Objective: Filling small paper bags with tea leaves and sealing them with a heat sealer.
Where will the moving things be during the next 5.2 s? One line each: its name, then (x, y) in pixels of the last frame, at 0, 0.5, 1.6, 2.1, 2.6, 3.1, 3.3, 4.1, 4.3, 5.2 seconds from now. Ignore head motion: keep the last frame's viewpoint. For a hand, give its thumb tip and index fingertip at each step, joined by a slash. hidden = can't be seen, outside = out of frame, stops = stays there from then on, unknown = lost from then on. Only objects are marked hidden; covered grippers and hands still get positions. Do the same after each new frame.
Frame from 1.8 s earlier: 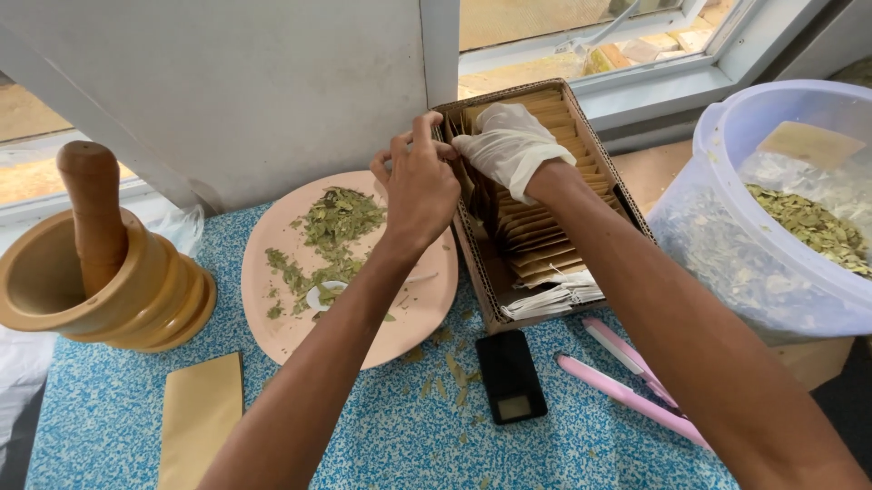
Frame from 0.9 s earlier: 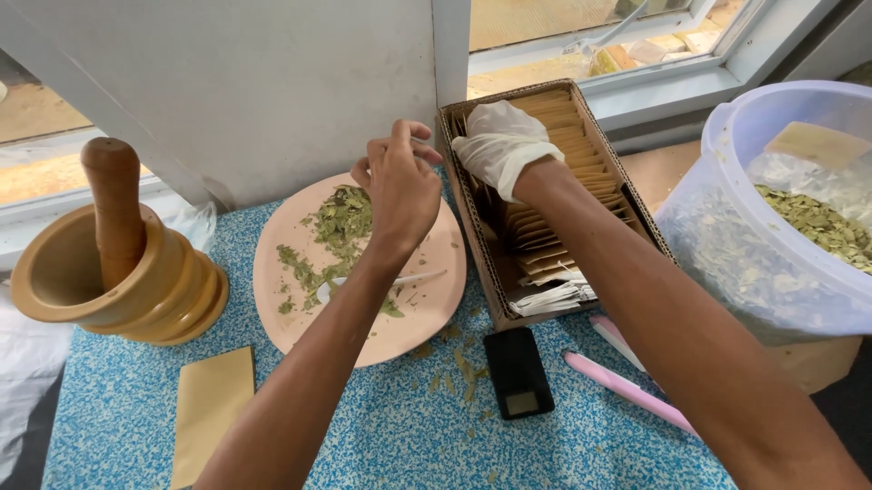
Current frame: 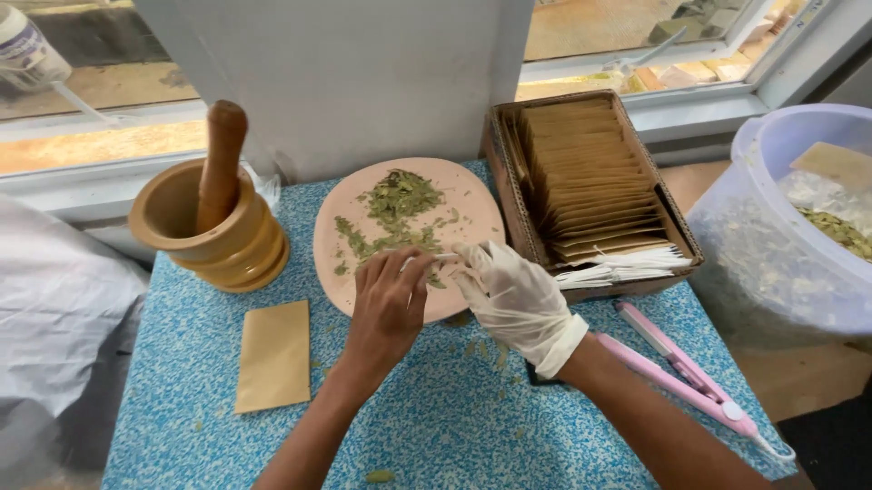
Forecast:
white tea bag: hidden hidden hidden hidden (574, 249) (580, 242) (580, 220) (421, 314) (416, 325) (412, 326)
left hand: (419, 274)/(434, 260) (452, 282)/(458, 267) (558, 275)/(550, 281) (557, 257)/(551, 263) (567, 249)/(559, 257) (563, 257)/(563, 237) (572, 235)/(564, 226) (413, 311)/(412, 302) (407, 324)/(408, 316) (407, 324)/(406, 320)
right hand: (452, 272)/(458, 246) (473, 273)/(469, 259) (583, 266)/(583, 269) (586, 260)/(576, 256) (587, 242)/(583, 246) (594, 224)/(590, 221) (605, 203)/(599, 195) (423, 305)/(415, 293) (424, 320)/(417, 304) (429, 329)/(424, 312)

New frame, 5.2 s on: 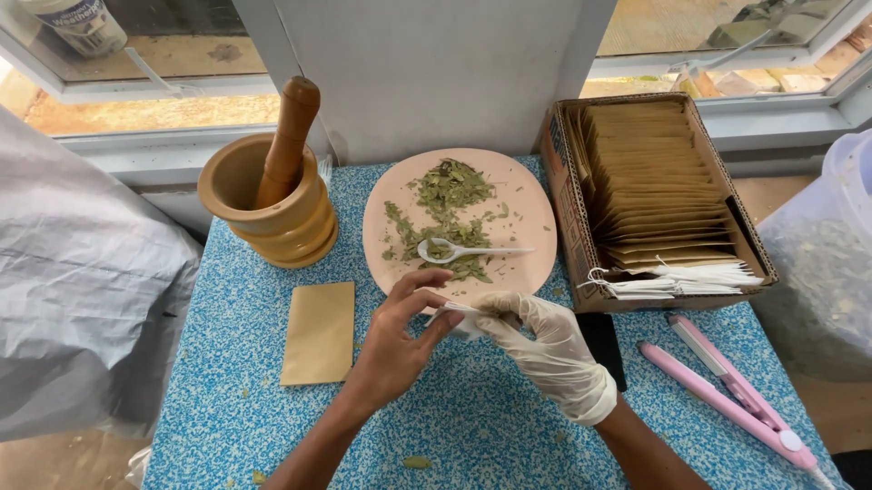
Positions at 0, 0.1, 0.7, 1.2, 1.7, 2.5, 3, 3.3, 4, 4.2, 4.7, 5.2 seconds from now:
white tea bag: (463, 320) (466, 319) (481, 322) (472, 336) (465, 329) (470, 321) (478, 314) (472, 293) (489, 300) (488, 301) (482, 324) (469, 340)
left hand: (460, 317)/(457, 313) (457, 315)/(455, 312) (481, 343)/(481, 325) (476, 334)/(463, 290) (467, 330)/(458, 294) (480, 338)/(470, 314) (472, 338)/(463, 329) (474, 323)/(463, 316) (472, 321)/(463, 310) (472, 321)/(465, 316) (471, 332)/(466, 327) (478, 336)/(472, 327)
right hand: (480, 325)/(475, 307) (478, 325)/(475, 305) (486, 314)/(476, 292) (486, 324)/(475, 276) (483, 327)/(470, 297) (485, 316)/(487, 309) (488, 306)/(491, 305) (469, 325)/(479, 286) (455, 329)/(463, 326) (459, 332)/(465, 323) (494, 300)/(496, 295) (473, 312)/(476, 310)

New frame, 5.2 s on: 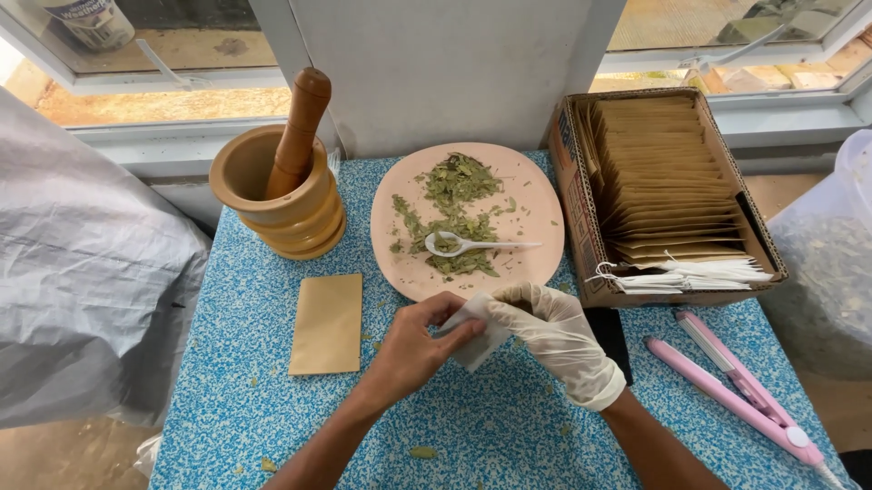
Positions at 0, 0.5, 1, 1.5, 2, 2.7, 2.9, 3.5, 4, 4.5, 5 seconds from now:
white tea bag: (474, 332) (468, 330) (478, 320) (476, 322) (475, 321) (479, 304) (488, 309) (484, 303) (479, 298) (465, 293) (487, 298)
pink heat sealer: (734, 387) (734, 387) (734, 387) (734, 387) (734, 387) (734, 387) (734, 387) (716, 366) (701, 375) (535, 282) (523, 302)
left hand: (483, 328)/(477, 319) (467, 321)/(468, 301) (463, 317)/(477, 304) (469, 315)/(468, 304) (467, 313)/(465, 308) (466, 311)/(461, 306) (471, 316)/(469, 310) (469, 315)/(468, 304) (462, 309)/(460, 295) (458, 300)/(456, 292) (473, 311)/(475, 297)
right hand: (479, 304)/(482, 302) (476, 312)/(480, 311) (484, 304)/(488, 307) (483, 305)/(488, 305) (485, 305)/(490, 303) (485, 303)/(488, 295) (510, 314)/(514, 289) (680, 377)/(707, 318) (672, 398)/(704, 330) (515, 308)/(521, 239) (510, 324)/(505, 269)

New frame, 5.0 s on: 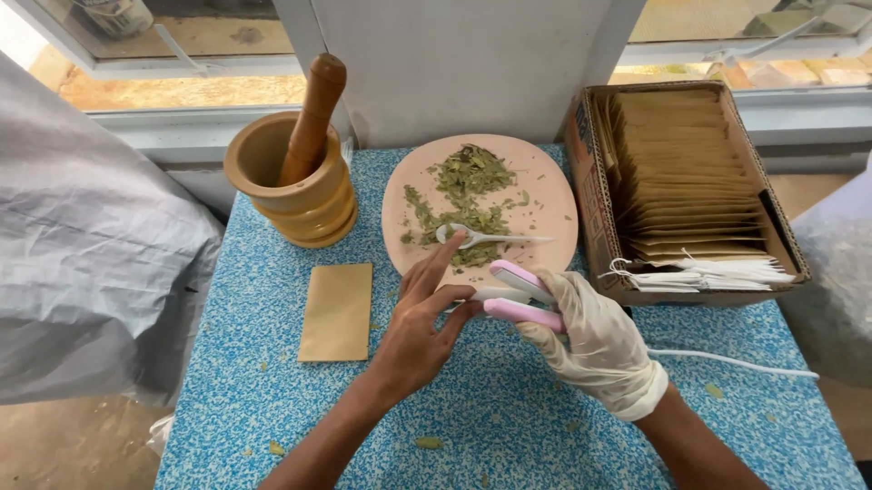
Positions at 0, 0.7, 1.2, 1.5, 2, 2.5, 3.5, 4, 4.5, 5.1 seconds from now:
right hand: (519, 323)/(516, 267) (510, 328)/(527, 281) (512, 326)/(525, 285) (515, 325)/(527, 287) (508, 324)/(521, 289) (510, 320)/(525, 288) (512, 318)/(530, 290) (522, 321)/(536, 287) stops

